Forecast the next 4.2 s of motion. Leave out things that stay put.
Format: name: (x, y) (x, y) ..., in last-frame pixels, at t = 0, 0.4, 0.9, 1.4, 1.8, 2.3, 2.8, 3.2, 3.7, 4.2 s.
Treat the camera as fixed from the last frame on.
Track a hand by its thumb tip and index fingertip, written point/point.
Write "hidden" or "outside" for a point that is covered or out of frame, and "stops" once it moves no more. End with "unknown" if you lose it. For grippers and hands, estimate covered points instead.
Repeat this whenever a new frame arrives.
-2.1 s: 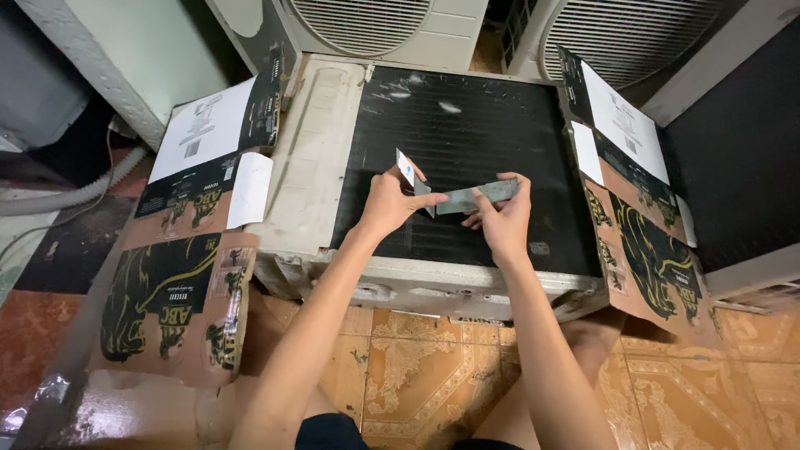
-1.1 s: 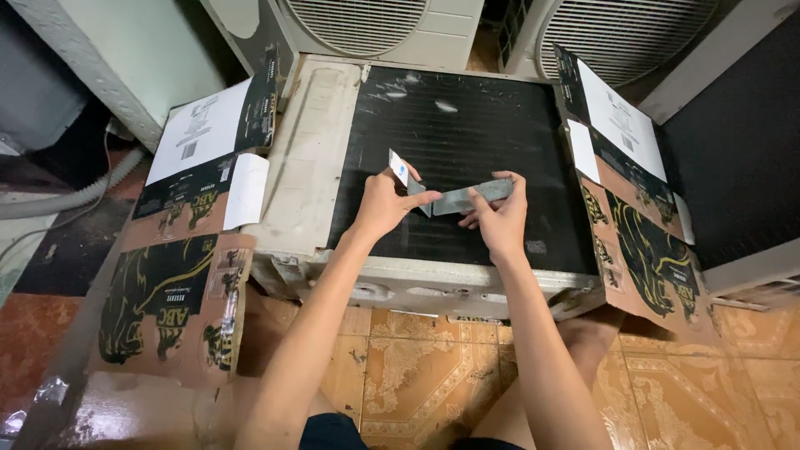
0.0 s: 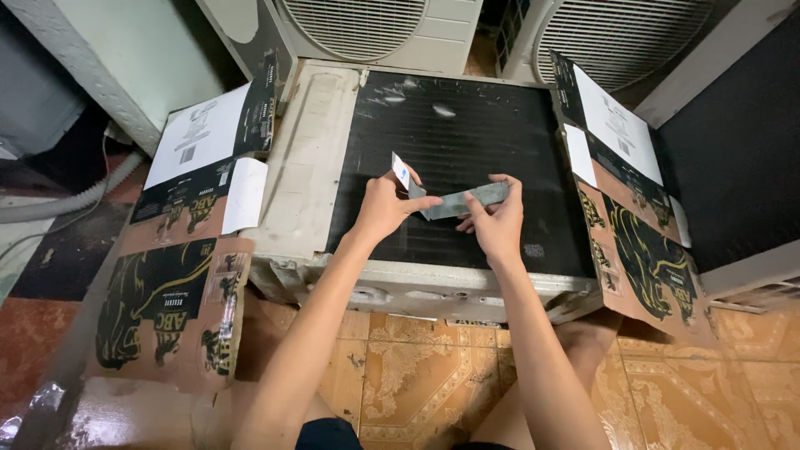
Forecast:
metal strip with white and blue label: (411, 188) (413, 189) (415, 188) (416, 188) (412, 187) (413, 186) (413, 187) (414, 187) (392, 171) (391, 179)
plain gray metal strip: (469, 200) (468, 201) (478, 198) (480, 200) (481, 199) (481, 199) (479, 200) (474, 200) (494, 189) (484, 194)
left hand: (441, 201)/(418, 190) (441, 203)/(418, 188) (444, 200)/(420, 187) (445, 201)/(421, 188) (443, 197)/(416, 190) (440, 197)/(417, 190) (443, 198)/(417, 194) (445, 200)/(420, 188) (415, 166)/(403, 166) (410, 174)/(402, 170)
right hand: (472, 194)/(491, 177) (470, 196)/(490, 181) (482, 190)/(501, 176) (485, 193)/(507, 174) (485, 193)/(508, 173) (485, 193)/(509, 172) (483, 194)/(507, 173) (479, 194)/(502, 173) (497, 191)/(531, 176) (492, 195)/(535, 178)

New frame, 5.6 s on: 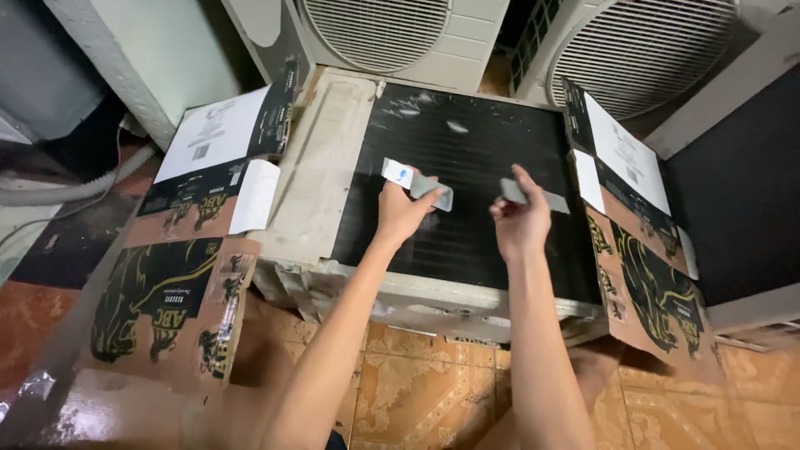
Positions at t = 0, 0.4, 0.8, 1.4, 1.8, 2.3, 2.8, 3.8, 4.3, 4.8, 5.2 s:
metal strip with white and blue label: (416, 183) (421, 190) (423, 188) (429, 186) (428, 188) (429, 187) (429, 188) (427, 186) (430, 188) stops
plain gray metal strip: (534, 196) (513, 201) (521, 197) (512, 196) (499, 200) (486, 199) (485, 199) (492, 200) (487, 199) stops
left hand: (441, 190)/(421, 180) (434, 194)/(421, 181) (435, 192)/(422, 180) (441, 195)/(432, 178) (441, 194)/(432, 177) (441, 195)/(432, 176) (441, 195)/(433, 177) (439, 192)/(430, 177) (442, 195)/(432, 178) (442, 197)/(437, 175) (444, 198)/(440, 176)
right hand: (522, 179)/(518, 168) (489, 201)/(514, 187) (496, 199)/(501, 210) (497, 204)/(496, 209) (489, 209)/(483, 212) (471, 212)/(475, 223) (467, 210)/(477, 228) (473, 211)/(477, 225) (472, 213)/(476, 222) (471, 212)/(472, 223) (470, 212)/(468, 223)

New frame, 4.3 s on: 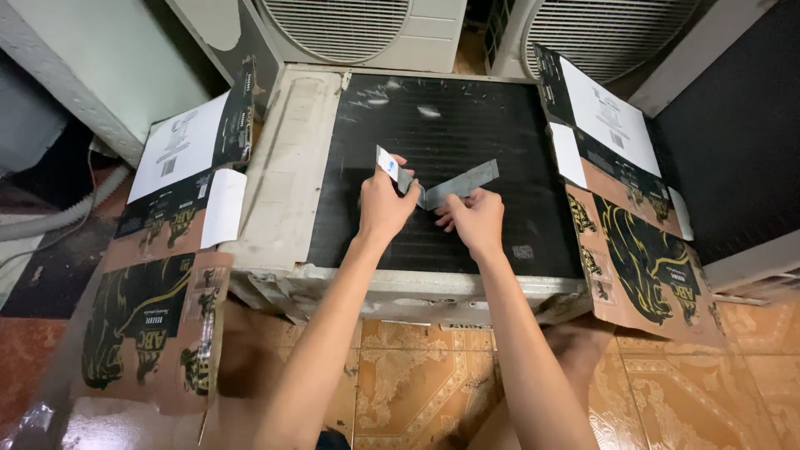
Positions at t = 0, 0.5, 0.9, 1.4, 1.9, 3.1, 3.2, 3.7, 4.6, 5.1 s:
plain gray metal strip: (461, 184) (459, 186) (458, 184) (461, 184) (484, 182) (471, 184) (467, 185) stops
right hand: (447, 200)/(451, 208) (446, 198)/(448, 211) (445, 200)/(444, 211) (455, 196)/(451, 203) (472, 191)/(471, 199) (450, 193)/(457, 210) stops

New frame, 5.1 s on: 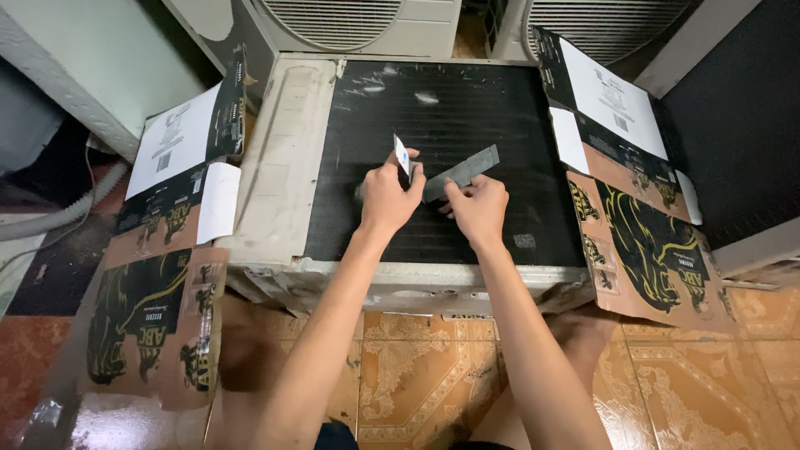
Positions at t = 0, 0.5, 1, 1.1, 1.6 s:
metal strip with white and blue label: (409, 169) (411, 168) (385, 168) (372, 169) (350, 174)
plain gray metal strip: (461, 172) (461, 173) (495, 171) (495, 174) (489, 179)
left hand: (415, 170)/(415, 156) (413, 170)/(416, 154) (390, 163)/(390, 153) (376, 158)/(378, 154) (373, 180)/(349, 159)
right hand: (448, 182)/(453, 197) (449, 180)/(456, 192) (482, 175)/(486, 183) (482, 178)/(484, 188) (468, 183)/(478, 195)

